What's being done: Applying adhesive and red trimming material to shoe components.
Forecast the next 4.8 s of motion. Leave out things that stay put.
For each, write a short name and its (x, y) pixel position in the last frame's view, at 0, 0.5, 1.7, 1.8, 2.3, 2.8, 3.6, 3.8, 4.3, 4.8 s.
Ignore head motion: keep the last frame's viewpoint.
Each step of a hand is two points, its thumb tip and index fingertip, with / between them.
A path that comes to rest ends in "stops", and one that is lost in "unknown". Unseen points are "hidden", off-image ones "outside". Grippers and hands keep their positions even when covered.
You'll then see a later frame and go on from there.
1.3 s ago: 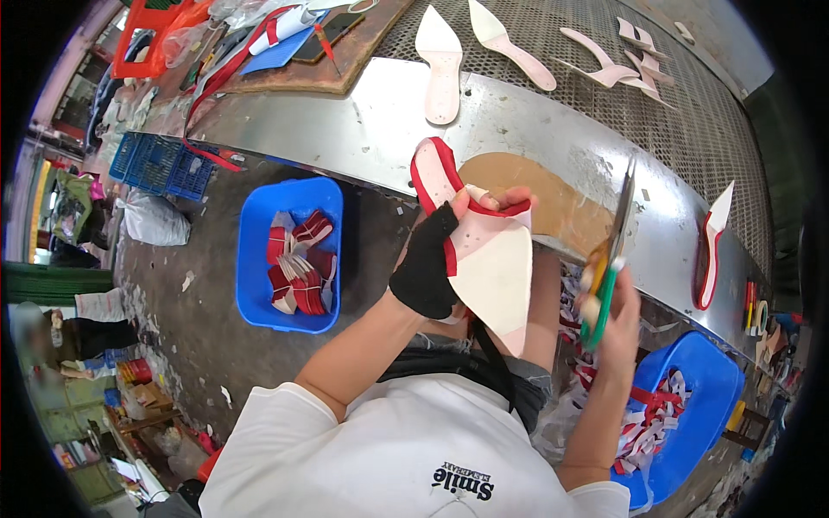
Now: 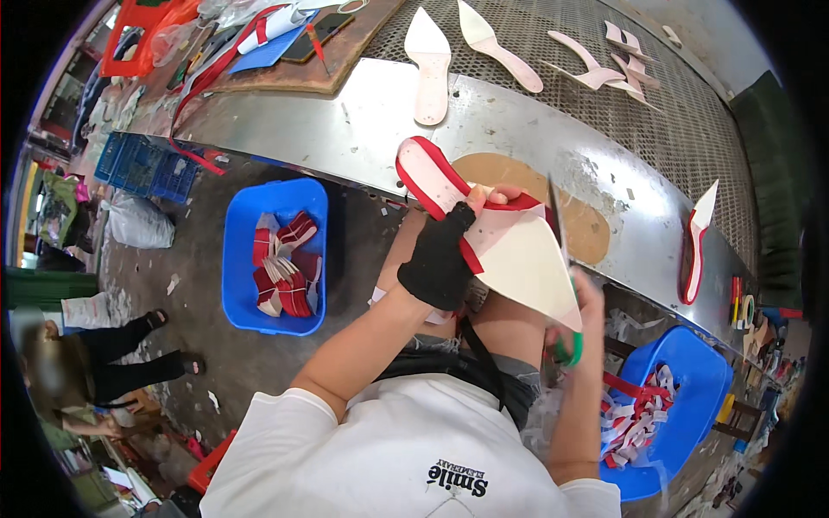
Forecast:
pointed insole with red trim: (490, 233) (502, 227) (544, 274) (536, 276) (534, 275) (541, 283) (497, 237) (519, 277) (557, 289) (556, 278)
scissors with green and yellow handles: (565, 278) (605, 233) stops
left hand: (478, 191)/(498, 201) (521, 228)/(516, 196) (539, 269)/(532, 256) (538, 275)/(532, 260) (539, 267)/(535, 253) (538, 272)/(536, 267) (504, 237)/(500, 192) (511, 278)/(511, 212) (514, 319)/(527, 292) (516, 311)/(528, 272)
right hand: (551, 284)/(550, 286) (602, 238)/(578, 251) (589, 186)/(588, 204) (582, 191)/(590, 212) (572, 222)/(575, 176) (572, 187)/(551, 174) (526, 252)/(523, 243) (555, 215)/(545, 229) (602, 231)/(630, 203) (541, 244)/(626, 183)

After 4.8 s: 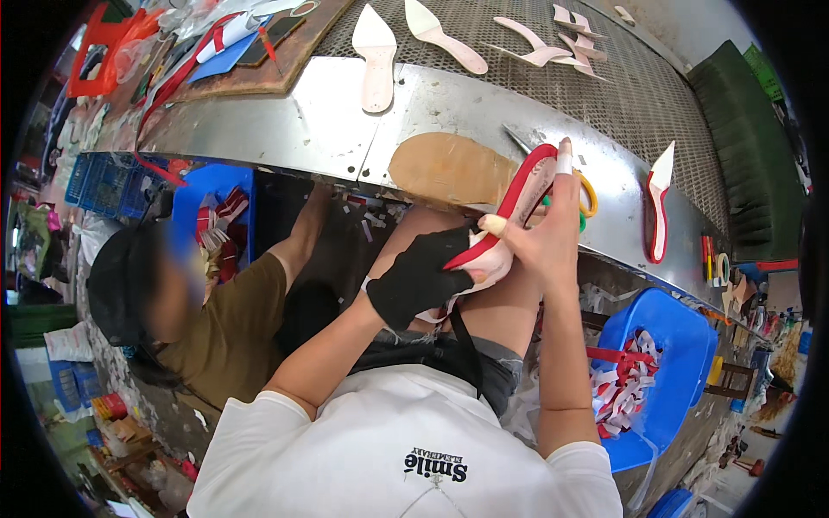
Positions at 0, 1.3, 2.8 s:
pointed insole with red trim: (503, 233) (514, 266) (630, 179)
plain pale pointed insole: (376, 57) (376, 57) (443, 129)
red trim strip with white backing: (438, 312) hidden (475, 274)
left hand: (475, 280)/(483, 240) (478, 248)/(499, 240) (487, 229)/(486, 247)
right hand: (491, 211)/(570, 143) (539, 239)/(541, 215) (504, 224)/(494, 195)

